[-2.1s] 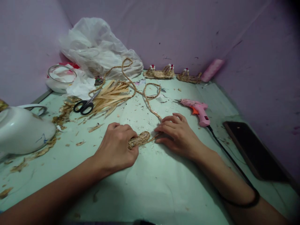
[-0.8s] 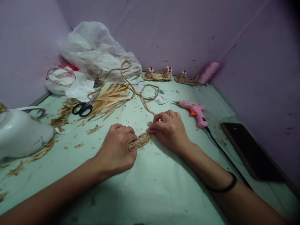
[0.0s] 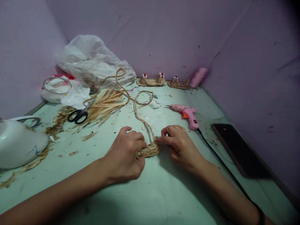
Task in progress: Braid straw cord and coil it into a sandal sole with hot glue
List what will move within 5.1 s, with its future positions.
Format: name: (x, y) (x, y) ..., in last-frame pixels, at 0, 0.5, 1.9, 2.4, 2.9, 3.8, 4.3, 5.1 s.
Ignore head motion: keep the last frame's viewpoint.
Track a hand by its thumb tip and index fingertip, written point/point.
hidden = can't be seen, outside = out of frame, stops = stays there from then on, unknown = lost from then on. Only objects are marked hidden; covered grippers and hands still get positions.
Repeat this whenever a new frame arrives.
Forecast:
coiled straw sole with braided cord: (148, 151) (156, 150) (150, 153) (151, 152) (155, 151) (153, 152) (152, 151) (155, 151)
left hand: (141, 155)/(147, 154) (146, 154)/(153, 156) stops
right hand: (171, 145)/(154, 142) (167, 144)/(161, 144) (158, 156)/(156, 158) (159, 155)/(156, 156) (167, 153)/(166, 148) (163, 157)/(157, 155) (159, 152)/(156, 152) (193, 118)/(195, 120)

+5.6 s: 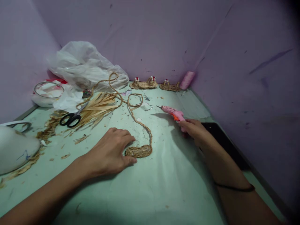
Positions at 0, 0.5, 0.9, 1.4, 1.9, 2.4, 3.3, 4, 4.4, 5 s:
coiled straw sole with braided cord: (139, 151) (136, 142) (132, 137) (119, 124) (118, 124) (119, 124) (121, 125) (123, 129) (121, 126) (123, 129)
pink hot glue gun: (176, 115) (160, 123) (164, 121) (169, 121) (161, 127) stops
left hand: (136, 159)/(135, 147) (130, 146)/(133, 138) (142, 141)/(140, 141) (124, 128)/(124, 124) (124, 128)/(123, 121) (124, 128)/(123, 123) (126, 131)/(126, 126) (127, 133)/(130, 123) (126, 130)/(128, 121) (128, 134)/(130, 125)
right hand: (179, 124)/(178, 127) (152, 141)/(156, 142) (143, 138)/(148, 141) (167, 138)/(159, 134) (162, 136)/(162, 145) (162, 138)/(159, 143) (161, 138)/(161, 146) (162, 139)/(164, 146) (161, 138)/(156, 140) (163, 138)/(162, 144)

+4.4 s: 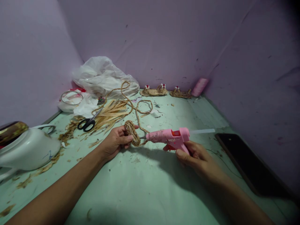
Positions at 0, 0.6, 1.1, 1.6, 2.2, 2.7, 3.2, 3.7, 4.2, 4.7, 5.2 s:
coiled straw sole with braided cord: (132, 133) (134, 136) (135, 138) (136, 139) (128, 150) (130, 148) (132, 150) (133, 150) (133, 150) (133, 149) (134, 147)
pink hot glue gun: (172, 137) (173, 136) (172, 137) (174, 135) (181, 121) (183, 124) stops
left hand: (137, 138)/(138, 128) (138, 142)/(140, 132) (139, 144)/(141, 133) (139, 146)/(142, 134) (133, 154)/(129, 150) (129, 148)/(129, 143) (133, 152)/(133, 147) (132, 153)/(131, 152) (133, 150)/(131, 154) (128, 156)/(132, 147) (130, 153)/(131, 148)
right hand: (174, 149)/(168, 151) (175, 149)/(174, 155) (174, 150)/(173, 156) (176, 147)/(173, 153) (177, 125)/(179, 126) (142, 147)/(142, 150) (141, 163)/(144, 162) (141, 152)/(142, 152) stops

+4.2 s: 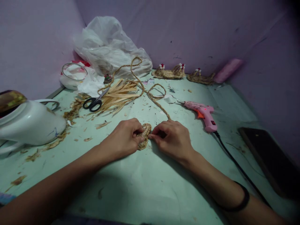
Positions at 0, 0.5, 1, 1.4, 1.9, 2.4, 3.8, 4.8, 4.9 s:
left hand: (145, 136)/(142, 140) (139, 141)/(143, 132) (141, 138)/(142, 133) (140, 138)/(139, 134) (143, 142)/(145, 134) (138, 142)/(141, 139) (138, 137)/(140, 132) (141, 138)/(139, 135) (140, 136)/(139, 134)
right hand: (150, 135)/(154, 135) (151, 137)/(152, 137) (152, 137)/(153, 137) (156, 140)/(155, 141) (157, 141)/(153, 137) (150, 139)/(144, 123) (148, 141)/(144, 139) (162, 137)/(159, 140) (163, 141)/(158, 143)

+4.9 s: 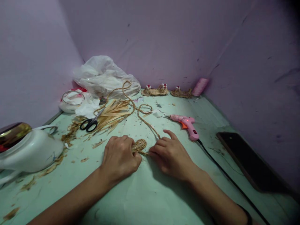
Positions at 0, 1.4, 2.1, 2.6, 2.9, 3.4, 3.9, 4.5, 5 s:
coiled straw sole with braided cord: (139, 146) (133, 131) (132, 133) (133, 133) (133, 133) (133, 133) (134, 134) (134, 135) (134, 137)
pink hot glue gun: (186, 123) (195, 113) (171, 138) (169, 141) (170, 140) (172, 138) (175, 136) (175, 134) (174, 132)
left hand: (134, 151)/(133, 149) (133, 138)/(131, 134) (132, 140)/(133, 139) (132, 141)/(133, 139) (132, 140)/(133, 139) (132, 141)/(133, 139) stops
right hand: (153, 153)/(150, 156) (187, 127)/(186, 128) (169, 150)/(164, 148) (168, 152)/(166, 155) (170, 151)/(167, 153) (170, 150)/(169, 151) (171, 148)/(171, 148) stops

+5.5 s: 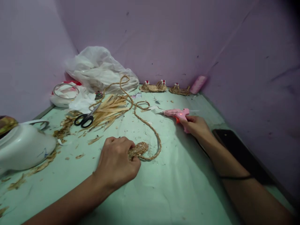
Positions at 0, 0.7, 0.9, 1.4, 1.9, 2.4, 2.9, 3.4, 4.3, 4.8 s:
right hand: (179, 118)/(183, 125) (154, 159)/(157, 160) (153, 155)/(158, 157) (152, 145)/(153, 147) (154, 146)/(156, 148) (152, 145)/(153, 147) (149, 142)/(149, 145) (148, 142)/(148, 144) (143, 157)/(143, 159) (143, 156)/(141, 155)

